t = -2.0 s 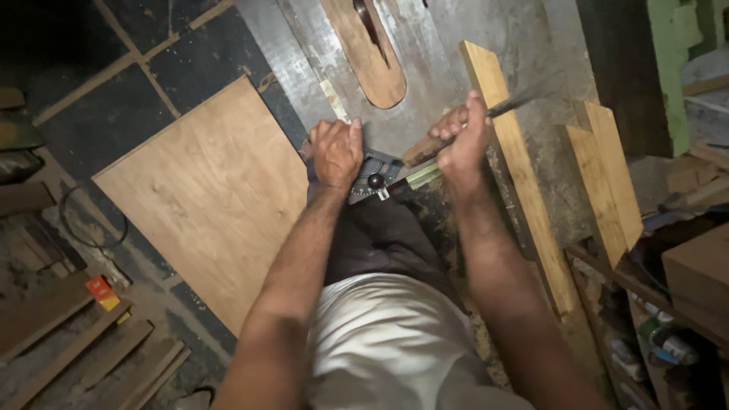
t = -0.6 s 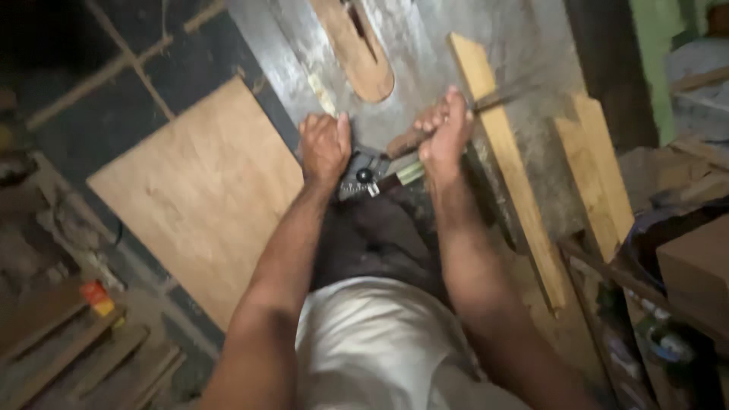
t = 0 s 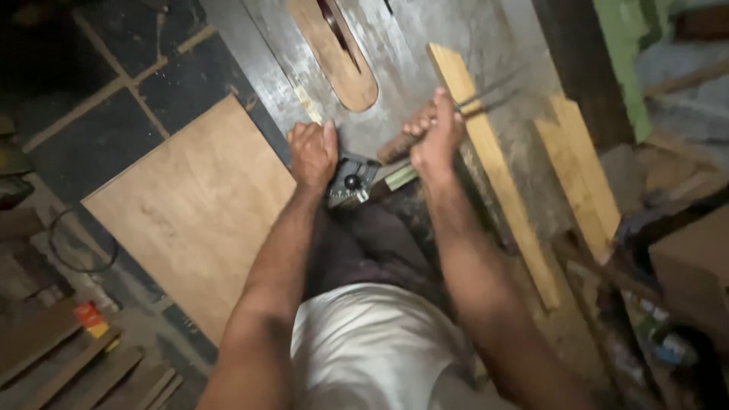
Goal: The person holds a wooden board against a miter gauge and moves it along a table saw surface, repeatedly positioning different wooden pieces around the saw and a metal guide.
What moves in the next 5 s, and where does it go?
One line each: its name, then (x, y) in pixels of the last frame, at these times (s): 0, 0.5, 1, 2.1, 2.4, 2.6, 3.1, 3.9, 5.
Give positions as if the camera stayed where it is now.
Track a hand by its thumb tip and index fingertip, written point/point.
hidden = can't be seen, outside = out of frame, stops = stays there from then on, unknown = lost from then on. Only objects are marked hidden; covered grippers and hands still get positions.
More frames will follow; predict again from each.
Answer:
black miter gauge: (350, 179) (349, 177) (328, 166) (309, 153) (293, 146) (293, 147) (259, 93) (244, 72) (237, 66)
wooden-handled chisel: (447, 116) (524, 134) (489, 119) stops
long board with mitered ends: (494, 173) (494, 173) (492, 165) (184, 56) (176, 54) (175, 46) outside outside outside
left hand: (331, 122)/(328, 137) (332, 124)/(328, 138) (366, 144)/(361, 144) (224, 109)/(227, 75) (269, 140)/(271, 87) (293, 138)/(299, 92) (242, 72)/(252, 27) (228, 42)/(236, 4) (210, 30)/(234, 2)
right hand: (442, 93)/(437, 108) (515, 140)/(527, 135) (491, 215)/(518, 204) (305, 154)/(329, 120) (301, 142)/(315, 113) (304, 143)/(316, 115) (270, 89)/(282, 60) (255, 70)/(272, 41) (248, 62)/(268, 36)

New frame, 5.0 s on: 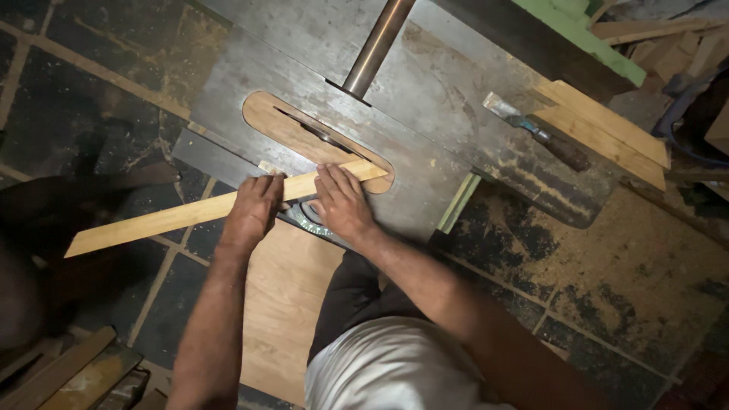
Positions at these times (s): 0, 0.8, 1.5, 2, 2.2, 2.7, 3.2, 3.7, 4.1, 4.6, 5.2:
black miter gauge: (308, 214) (302, 215) (305, 214) (298, 213) (293, 210) (290, 201) (311, 218) (311, 218) (307, 215) (296, 209) (283, 201)
long board with mitered ends: (230, 204) (222, 205) (227, 207) (220, 205) (214, 200) (210, 192) (233, 209) (233, 210) (226, 204) (212, 199) (197, 190)
left hand: (276, 201)/(281, 171) (272, 201)/(274, 172) (271, 205)/(278, 174) (266, 202)/(272, 170) (263, 198)/(266, 166) (264, 189)/(265, 158) (283, 205)/(286, 175) (292, 211)/(288, 175) (302, 205)/(289, 171) (290, 199)/(276, 163) (277, 190)/(262, 155)
right hand: (312, 205)/(317, 179) (305, 205)/(311, 178) (308, 207)/(314, 179) (303, 204)/(308, 176) (298, 199)/(302, 172) (293, 191)/(299, 165) (315, 208)/(321, 181) (316, 208)/(322, 181) (311, 203)/(315, 177) (299, 196)/(304, 169) (285, 188)/(290, 161)

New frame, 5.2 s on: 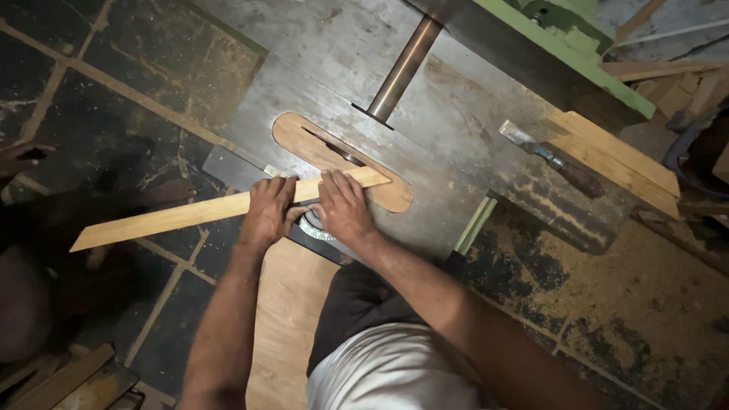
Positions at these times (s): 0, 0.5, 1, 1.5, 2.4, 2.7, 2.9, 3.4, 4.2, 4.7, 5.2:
black miter gauge: (312, 220) (294, 211) (293, 210) (332, 229) (338, 233) (337, 234) (337, 233) (335, 235) (319, 230) (311, 228) (304, 226)
long board with mitered ends: (233, 206) (217, 198) (216, 195) (252, 215) (260, 220) (261, 220) (261, 220) (259, 220) (243, 216) (236, 215) (229, 212)
left hand: (307, 210)/(295, 176) (288, 202)/(276, 169) (287, 200)/(276, 167) (324, 221)/(315, 188) (308, 219)/(321, 193) (306, 221)/(321, 194) (305, 222)/(320, 195) (325, 227)/(317, 193) (306, 222)/(299, 187) (299, 219)/(292, 184) (294, 217)/(285, 183)
right hand: (314, 208)/(321, 183) (294, 200)/(300, 173) (293, 198)/(300, 172) (333, 219)/(340, 194) (341, 224)/(350, 199) (341, 225)/(351, 200) (341, 224)/(350, 199) (338, 224)/(346, 198) (322, 220)/(330, 193) (314, 218)/(322, 191) (307, 215)/(315, 189)

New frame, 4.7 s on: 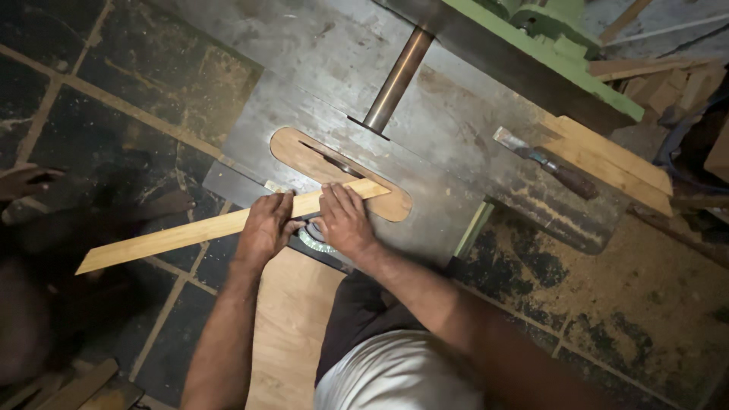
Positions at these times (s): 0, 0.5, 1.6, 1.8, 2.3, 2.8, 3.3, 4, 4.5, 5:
black miter gauge: (312, 232) (305, 230) (313, 227) (349, 244) (384, 257) (377, 258) (467, 283) (408, 248) (425, 249) (432, 255)
wooden-handled chisel: (546, 163) (546, 163) (546, 163) (546, 163) (546, 163) (546, 163) (546, 163) (546, 163) (559, 143) (562, 144)
long board with mitered ends: (236, 222) (230, 220) (240, 216) (276, 236) (311, 243) (292, 255) (440, 233) (588, 185) (565, 171) (565, 171)
left hand: (300, 224)/(292, 189) (294, 222)/(285, 189) (303, 218)/(293, 185) (337, 237)/(329, 205) (354, 242)/(353, 215) (330, 239)/(328, 222) (508, 318)/(533, 289) (418, 243)/(398, 246) (438, 244)/(413, 244) (449, 257)/(423, 249)
right hand: (315, 222)/(322, 195) (308, 220)/(315, 193) (312, 217)/(322, 190) (350, 235)/(358, 210) (392, 234)/(395, 215) (389, 260)/(393, 223) (533, 296)/(550, 268) (624, 208)/(636, 196) (600, 173)/(596, 155) (601, 178)/(603, 152)

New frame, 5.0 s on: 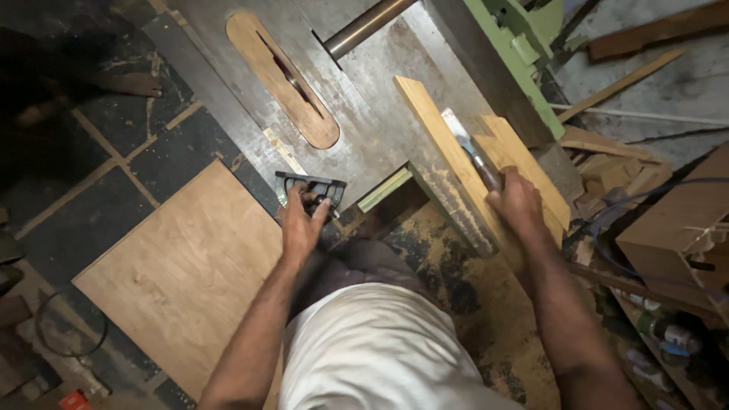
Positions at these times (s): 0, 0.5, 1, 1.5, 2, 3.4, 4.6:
black miter gauge: (312, 194) (315, 191) (319, 203) (314, 203) (313, 203) (348, 192) (392, 185)
wooden-handled chisel: (474, 155) (503, 168) (420, 119) (429, 114) (404, 140) (470, 160) (470, 160)
long board with mitered ends: (461, 165) (461, 165) (461, 165) (461, 165) (461, 165) (463, 185) (534, 235)
left hand: (327, 202)/(306, 185) (337, 204)/(327, 191) (300, 161)/(297, 177) (295, 159)/(294, 176) (295, 157)/(294, 174) (343, 181)/(339, 172) (476, 250)/(486, 232)
right hand: (491, 195)/(502, 173) (490, 173)/(489, 168) (398, 109)/(395, 125) (406, 106)/(401, 120) (385, 123)/(380, 137) (479, 248)/(502, 242) (525, 282)/(540, 277)

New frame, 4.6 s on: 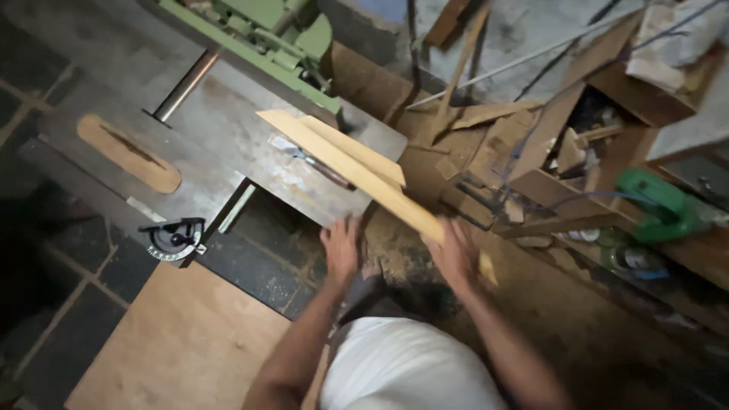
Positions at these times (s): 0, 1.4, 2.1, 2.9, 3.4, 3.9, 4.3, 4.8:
black miter gauge: (174, 238) (174, 238) (174, 238) (174, 238) (174, 238) (147, 262) (116, 275) (73, 291)
long board with mitered ends: (382, 191) (252, 135) stops
long square-ended board: hidden outside (607, 211) (139, 343) outside (38, 309) (65, 303) (57, 292)
right hand: (427, 241)/(441, 226) outside (570, 404)/(567, 388) (294, 294)/(300, 299) (214, 255)/(224, 261) (208, 256)/(222, 259) (183, 281)/(193, 276) (143, 296)/(131, 266)

